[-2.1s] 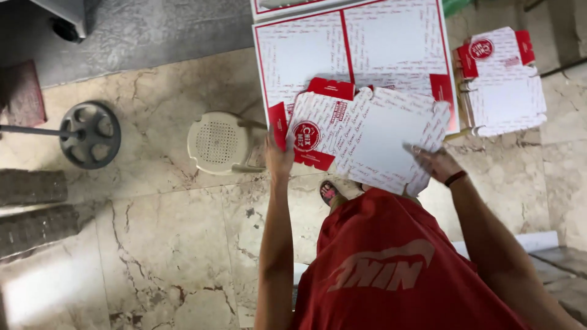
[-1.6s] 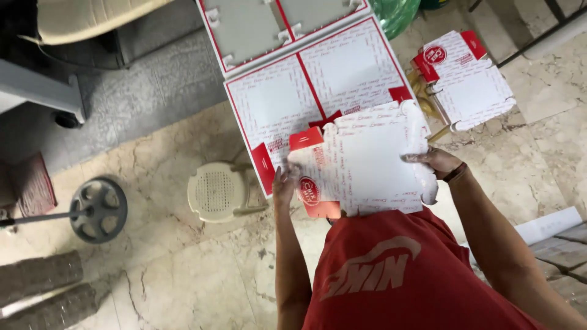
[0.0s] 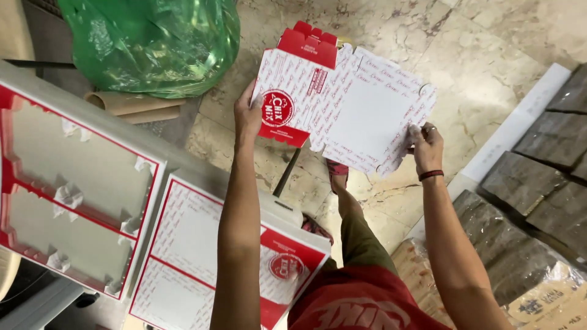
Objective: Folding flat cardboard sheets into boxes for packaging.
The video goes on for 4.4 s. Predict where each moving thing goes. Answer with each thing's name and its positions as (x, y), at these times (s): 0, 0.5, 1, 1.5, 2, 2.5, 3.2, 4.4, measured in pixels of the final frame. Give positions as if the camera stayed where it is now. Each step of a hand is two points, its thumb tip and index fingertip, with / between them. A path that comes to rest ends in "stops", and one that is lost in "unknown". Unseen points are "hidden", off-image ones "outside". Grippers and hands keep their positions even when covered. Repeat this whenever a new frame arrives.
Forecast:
red and white die-cut box blanks: (344, 103) (337, 87) stops
large red and white printed cardboard sheet: (211, 277) (211, 277) (211, 277) (212, 281) (217, 276) (213, 279) (210, 285) (220, 292)
left hand: (263, 98)/(259, 80) (282, 74)/(277, 66) (292, 127)/(279, 111) outside outside outside outside outside
right hand: (412, 127)/(413, 128) (381, 125)/(380, 121) (391, 160)/(399, 154) (324, 233)/(326, 227) (329, 220)/(338, 214) (319, 231)/(328, 221) (316, 237)/(322, 227) (310, 275)/(321, 262)

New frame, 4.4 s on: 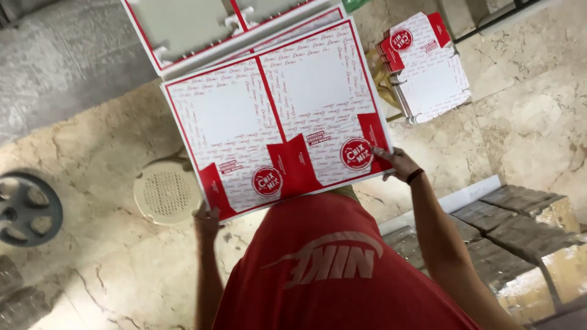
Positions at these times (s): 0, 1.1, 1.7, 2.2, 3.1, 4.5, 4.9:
large red and white printed cardboard sheet: (278, 124) (286, 132) (287, 122) (281, 127) (284, 130) (279, 126) (288, 145)
left hand: (218, 207)/(206, 198) (348, 117)/(354, 84) (349, 115)/(361, 78) (334, 116)/(349, 96) (317, 145)/(316, 108) (274, 152)/(313, 141) (262, 186)/(272, 157)
right hand: (373, 148)/(374, 152) (379, 109)/(372, 129) (378, 105)/(373, 124) (407, 125)/(404, 126) (313, 185)/(310, 184) (301, 178)/(298, 174) (288, 205)/(288, 209)

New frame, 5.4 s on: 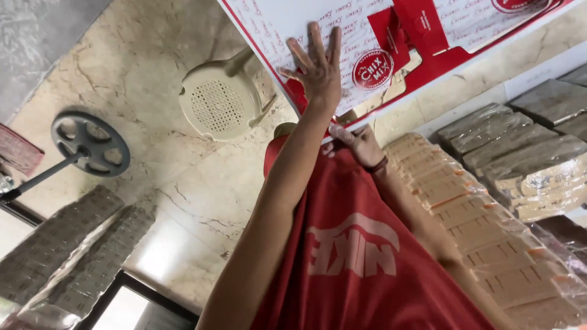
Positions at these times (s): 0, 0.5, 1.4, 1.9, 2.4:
large red and white printed cardboard sheet: (378, 11) outside outside outside outside
left hand: (314, 79)/(336, 27) (290, 88)/(292, 88) (286, 66)/(301, 70) (292, 62)/(287, 55) (285, 89)/(289, 86)
right hand: (331, 129)/(327, 144) (333, 131)/(338, 149) (290, 58)/(313, 74) (317, 62)/(314, 53) (289, 60)/(312, 69)

